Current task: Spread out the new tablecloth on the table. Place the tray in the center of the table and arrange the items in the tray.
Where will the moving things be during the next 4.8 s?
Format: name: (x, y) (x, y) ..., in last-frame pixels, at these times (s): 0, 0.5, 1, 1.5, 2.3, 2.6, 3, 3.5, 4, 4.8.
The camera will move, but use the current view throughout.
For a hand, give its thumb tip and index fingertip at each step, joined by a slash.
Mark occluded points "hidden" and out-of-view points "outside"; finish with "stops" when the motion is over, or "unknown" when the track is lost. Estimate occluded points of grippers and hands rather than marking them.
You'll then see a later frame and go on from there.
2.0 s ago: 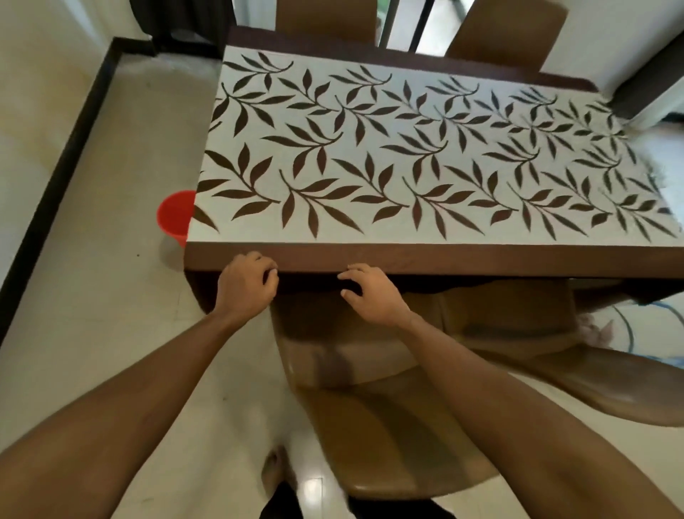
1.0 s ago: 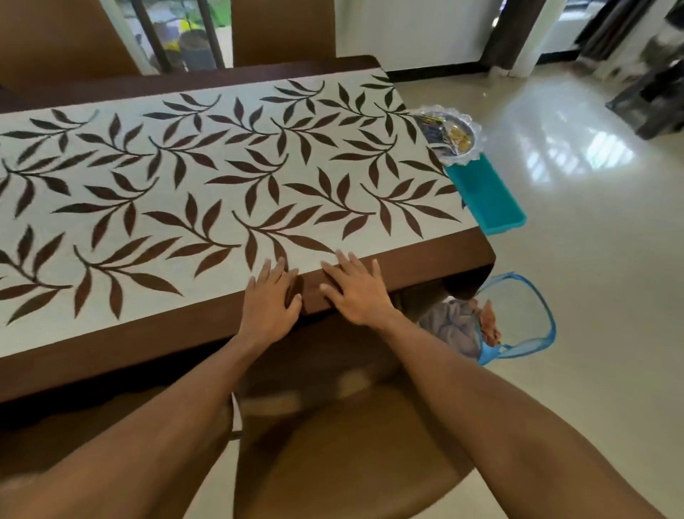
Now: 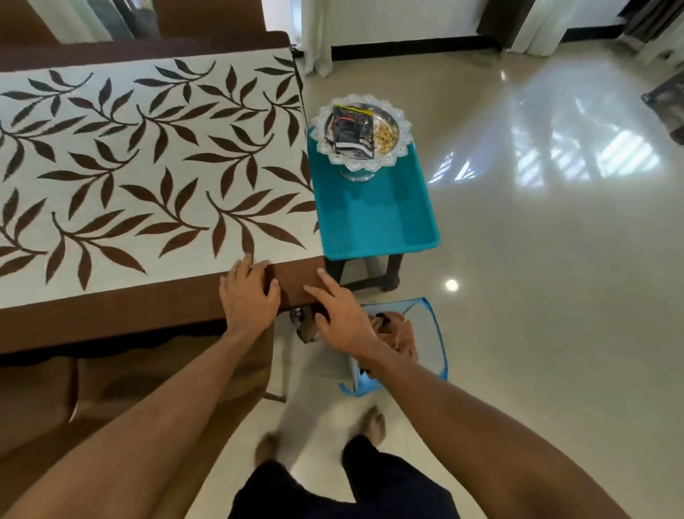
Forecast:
ornate silver pedestal tray: (361, 134) (361, 134) (366, 127) (365, 143) (400, 114) (401, 98) (293, 89) outside outside outside
black-yellow and white snack packets: (353, 131) (353, 131) (353, 131) (357, 129) (394, 100) (394, 86) (276, 85) outside outside outside
handful of golden nuts: (385, 138) (385, 138) (385, 138) (388, 132) (435, 100) (451, 84) (359, 67) outside outside outside
left hand: (274, 280)/(265, 263) (323, 243)/(323, 239) (339, 121)/(335, 120) (331, 118)/(320, 127) (348, 101)/(344, 94) (331, 86)/(330, 77) (182, 104)/(158, 88) outside outside outside
right hand: (317, 314)/(309, 287) (375, 270)/(365, 271) (404, 151)/(412, 145) (399, 146)/(402, 143) (450, 124)/(456, 115) (465, 107)/(480, 103) (377, 84)/(392, 82) (35, 136)/(62, 141) outside outside

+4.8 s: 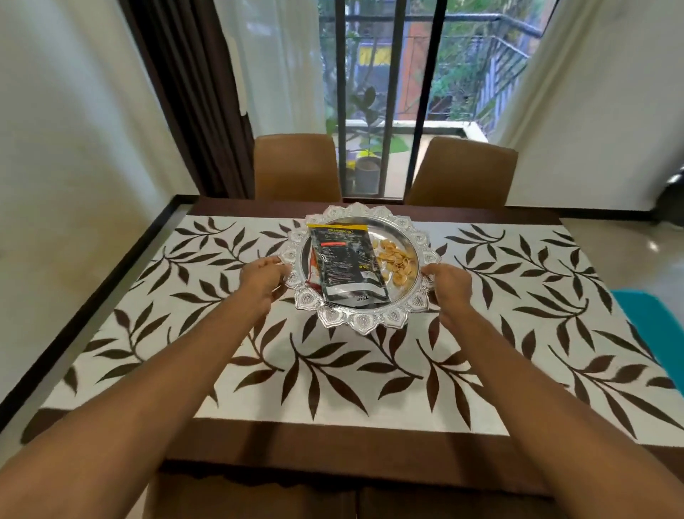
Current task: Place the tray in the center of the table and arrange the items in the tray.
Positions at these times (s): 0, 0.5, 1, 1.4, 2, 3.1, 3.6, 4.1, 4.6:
black-yellow and white snack packets: (346, 264) (344, 263) (345, 263) (341, 260) (318, 245) (304, 206) (317, 210) (317, 211) (311, 215)
handful of golden nuts: (394, 262) (382, 258) (381, 254) (381, 254) (381, 254) (381, 254) (380, 249) stops
left hand: (292, 273)/(287, 259) (298, 265)/(295, 256) (305, 249)/(296, 239) (348, 254)/(323, 253) (318, 247)/(310, 242) (303, 211)/(294, 196) (315, 218)/(309, 202) (315, 219)/(307, 203) (309, 222)/(301, 207)
right hand: (422, 271)/(425, 275) (410, 271)/(413, 276) (407, 268)/(428, 259) (361, 274)/(360, 275) (366, 279)/(359, 270) (348, 262)/(336, 256) (364, 260)/(366, 263) (370, 271)/(372, 275) (372, 274)/(377, 274)

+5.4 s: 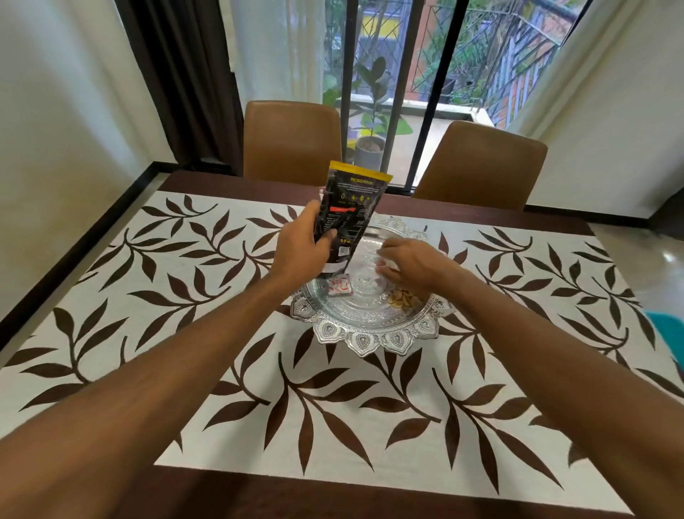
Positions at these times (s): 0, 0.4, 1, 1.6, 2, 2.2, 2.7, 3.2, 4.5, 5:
black-yellow and white snack packets: (347, 214) (348, 216) (361, 214) (389, 251) (387, 253) (388, 255) (389, 260) (389, 261) (383, 240) (383, 240)
handful of golden nuts: (403, 299) (401, 301) (401, 305) (391, 306) (390, 314) (393, 312) hidden hidden hidden hidden
left hand: (331, 230)/(330, 208) (331, 228)/(327, 210) (340, 232)/(338, 223) (358, 262)/(375, 248) (362, 265)/(373, 251) (366, 262)/(374, 251) (375, 267)/(374, 256) (370, 268)/(378, 258) (420, 310)/(422, 292) (404, 340)/(382, 334)
right hand: (377, 265)/(382, 260) (378, 266)/(387, 264) (388, 278)/(399, 285) (400, 296)/(392, 295) (395, 305)/(383, 306) (406, 290)/(389, 287) (366, 315)/(369, 321) (350, 310)/(377, 326) (402, 254)/(423, 277) (403, 265)/(424, 287)

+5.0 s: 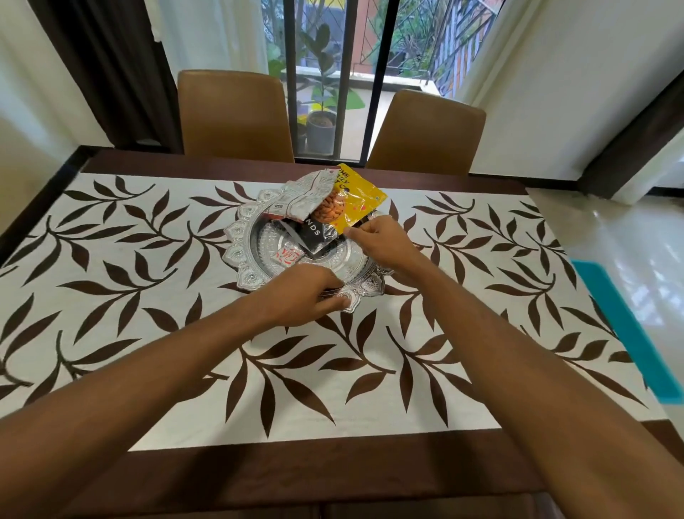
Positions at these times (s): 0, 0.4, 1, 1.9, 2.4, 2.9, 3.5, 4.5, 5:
handful of golden nuts: hidden hidden hidden hidden (374, 271) hidden hidden (361, 258) (369, 259)
left hand: (350, 299)/(332, 298) (335, 284)/(330, 291) (346, 268)/(318, 290) (402, 218)/(384, 261) (320, 224)/(321, 243) (319, 290)/(312, 293) (317, 279)/(303, 294) (339, 211)/(325, 248) (389, 227)/(368, 263)
right hand: (347, 229)/(368, 248) (351, 233)/(365, 260) (357, 237)/(376, 263) (370, 261)/(371, 256) (369, 243)/(367, 246) (348, 220)/(357, 250) (344, 222)/(353, 251) (359, 237)/(361, 248) (350, 251)/(339, 243)

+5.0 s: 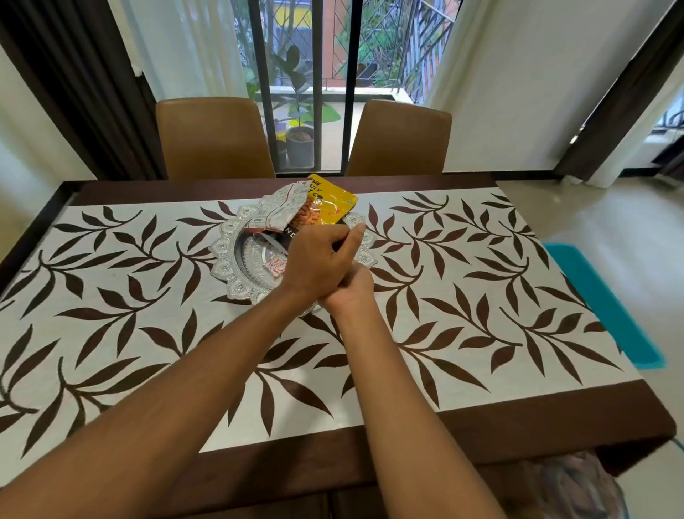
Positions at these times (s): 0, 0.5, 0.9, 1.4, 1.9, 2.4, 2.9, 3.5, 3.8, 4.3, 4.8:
left hand: (359, 223)/(344, 258) (291, 246)/(297, 250) (318, 301)/(307, 287) (311, 298)/(310, 293) (296, 292)/(305, 288) (295, 288)/(303, 282) (290, 285)/(298, 279) (342, 261)/(349, 253) (300, 254)/(309, 249) (298, 310)/(292, 297) (287, 289)/(295, 283)
right hand: (328, 250)/(317, 243) (344, 239)/(350, 244) (339, 223)/(343, 238) (340, 226)/(343, 240) (339, 225)/(340, 240) (337, 228)/(340, 245) (336, 243)/(341, 258) (329, 256)/(331, 257) (339, 244)/(344, 257) (335, 238)/(338, 253) (347, 240)/(351, 256)

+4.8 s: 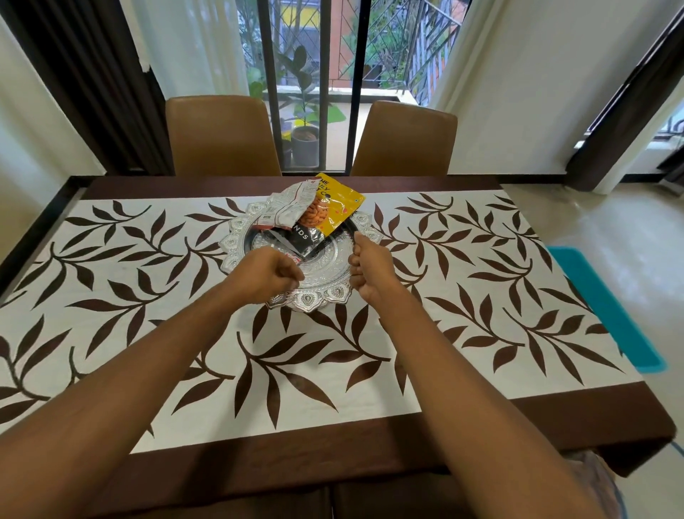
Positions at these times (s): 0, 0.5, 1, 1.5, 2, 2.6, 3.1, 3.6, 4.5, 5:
black-yellow and white snack packets: (312, 214) (312, 214) (312, 214) (312, 214) (312, 214) (312, 214) (320, 206) (319, 239) (312, 254) (312, 254)
left hand: (295, 285)/(302, 278) (369, 270)/(376, 261) (338, 249)/(338, 246) (355, 283)/(349, 267) (344, 274)/(340, 264) (370, 279)/(372, 266) (327, 240)/(304, 189) (318, 272)/(308, 233) (161, 480)/(165, 482) outside
right hand: (355, 237)/(358, 253) (359, 263)/(355, 262) (369, 249)/(379, 265) (372, 248)/(377, 261) (369, 250)/(373, 265) (356, 266)/(347, 265) (359, 237)/(367, 251) (361, 235)/(369, 251) (337, 399)/(350, 423) outside

